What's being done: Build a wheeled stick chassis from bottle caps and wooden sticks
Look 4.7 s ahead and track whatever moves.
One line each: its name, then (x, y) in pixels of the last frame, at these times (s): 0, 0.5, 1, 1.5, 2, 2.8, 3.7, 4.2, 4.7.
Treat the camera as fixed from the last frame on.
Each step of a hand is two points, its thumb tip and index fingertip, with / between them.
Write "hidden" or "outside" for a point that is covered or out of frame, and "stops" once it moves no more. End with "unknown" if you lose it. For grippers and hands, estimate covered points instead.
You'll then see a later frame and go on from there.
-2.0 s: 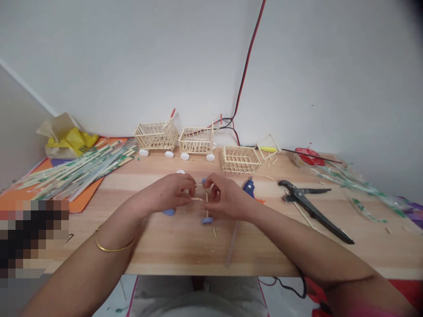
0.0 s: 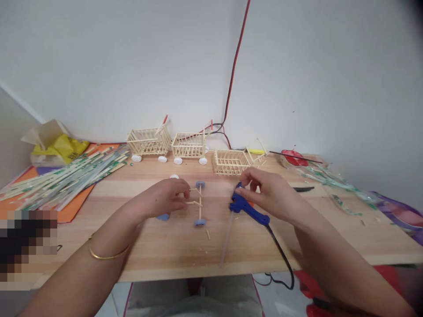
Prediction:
blue hot glue gun: (243, 205) (246, 205) (227, 192) (224, 193) (225, 194) (227, 195) (228, 195) (232, 194) (234, 201)
left hand: (187, 202)/(186, 203) (187, 202)/(186, 201) (188, 200)/(186, 201) (188, 201)/(187, 200) (189, 200)/(191, 197) (191, 202)/(205, 201) (192, 202)/(203, 203) (192, 203)/(206, 200) (192, 204)/(205, 197)
right hand: (240, 192)/(244, 187) (254, 216)/(249, 210) (222, 202)/(227, 207) (221, 201)/(227, 213) (221, 202)/(227, 212) (222, 202)/(229, 212) (223, 202)/(231, 212) (227, 200)/(235, 212) (232, 210)/(241, 220)

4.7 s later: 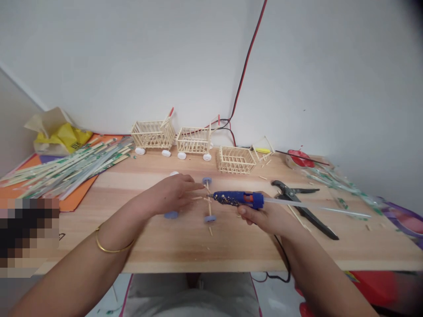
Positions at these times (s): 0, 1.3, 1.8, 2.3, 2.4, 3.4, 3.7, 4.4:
blue hot glue gun: (239, 199) (249, 202) (242, 204) (244, 187) stops
left hand: (195, 200)/(208, 193) (197, 199)/(209, 196) (199, 200)/(210, 199) (196, 198)/(209, 197) (196, 198)/(208, 198) (191, 198)/(198, 187) (193, 197)/(200, 187) (196, 198)/(203, 190)
right hand: (236, 208)/(245, 218) (244, 220)/(250, 213) (253, 214)/(251, 201) (209, 204)/(213, 197) (211, 203)/(215, 198) (208, 204)/(206, 193) stops

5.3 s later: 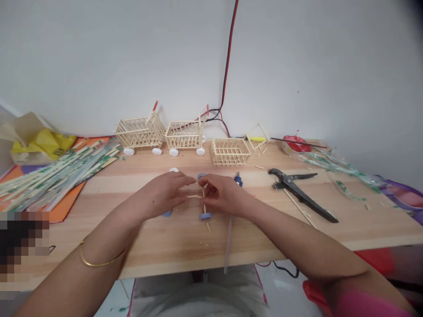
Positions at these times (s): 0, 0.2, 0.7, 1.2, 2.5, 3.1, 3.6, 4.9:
left hand: (188, 195)/(197, 184) (188, 196)/(200, 184) (191, 198)/(201, 184) (190, 197)/(200, 184) (198, 201)/(202, 186) stops
right hand: (204, 201)/(201, 190) (204, 200)/(201, 190) (204, 202)/(201, 189) (205, 201)/(206, 201) (202, 203)/(205, 204) (202, 202)/(204, 203) (203, 205)/(210, 199) (204, 206)/(210, 197)

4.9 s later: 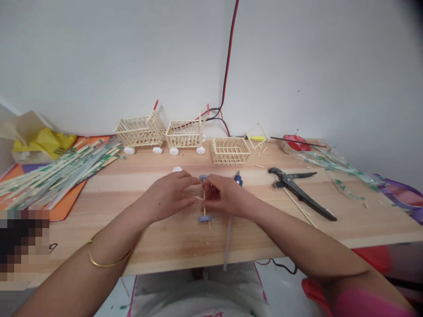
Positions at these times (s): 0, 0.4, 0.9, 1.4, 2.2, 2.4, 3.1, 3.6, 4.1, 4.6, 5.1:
blue hot glue gun: (239, 180) (239, 180) (244, 196) (245, 196) (238, 207) (234, 206) (233, 206) (260, 192) (251, 194) stops
right hand: (204, 205)/(210, 196) (224, 199)/(225, 188) (250, 208)/(251, 192) (255, 209)/(251, 194) (232, 215)/(237, 222) (228, 216)/(232, 219) (226, 215)/(229, 218) (252, 205)/(258, 198) (227, 203)/(226, 201) (212, 203)/(211, 205) (210, 203)/(209, 205)

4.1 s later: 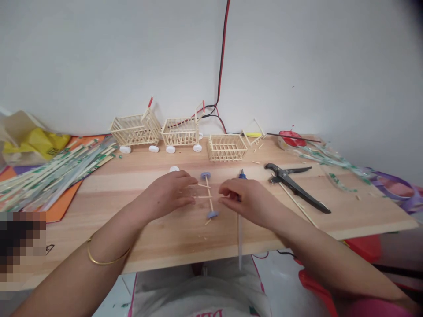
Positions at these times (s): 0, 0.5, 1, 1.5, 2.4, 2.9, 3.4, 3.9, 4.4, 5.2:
left hand: (194, 197)/(198, 186) (194, 198)/(198, 185) (193, 197)/(198, 185) (193, 197)/(196, 184) (191, 194)/(188, 188) (191, 195)/(194, 184) (191, 196)/(195, 186) stops
right hand: (224, 199)/(224, 197) (210, 200)/(208, 202) (207, 200)/(206, 202) (208, 200)/(204, 202) (206, 199)/(199, 188) stops

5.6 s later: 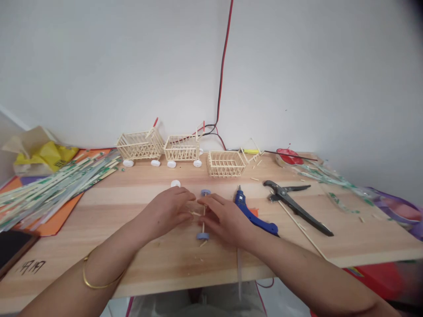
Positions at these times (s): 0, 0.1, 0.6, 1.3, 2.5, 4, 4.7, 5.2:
stick chassis with bottle-cap wheels: (195, 213) (195, 211) (196, 213) (195, 213) (195, 213) (183, 208) stops
left hand: (191, 212)/(195, 203) (191, 212)/(195, 203) (191, 212)/(195, 203) (191, 212)/(195, 204) (192, 216)/(195, 181) unknown
right hand: (205, 217)/(197, 205) (205, 216)/(197, 205) (205, 217)/(197, 204) (205, 218)/(197, 204) (205, 217)/(200, 203) (204, 217)/(200, 201) (215, 209)/(213, 208) (206, 211)/(205, 213)

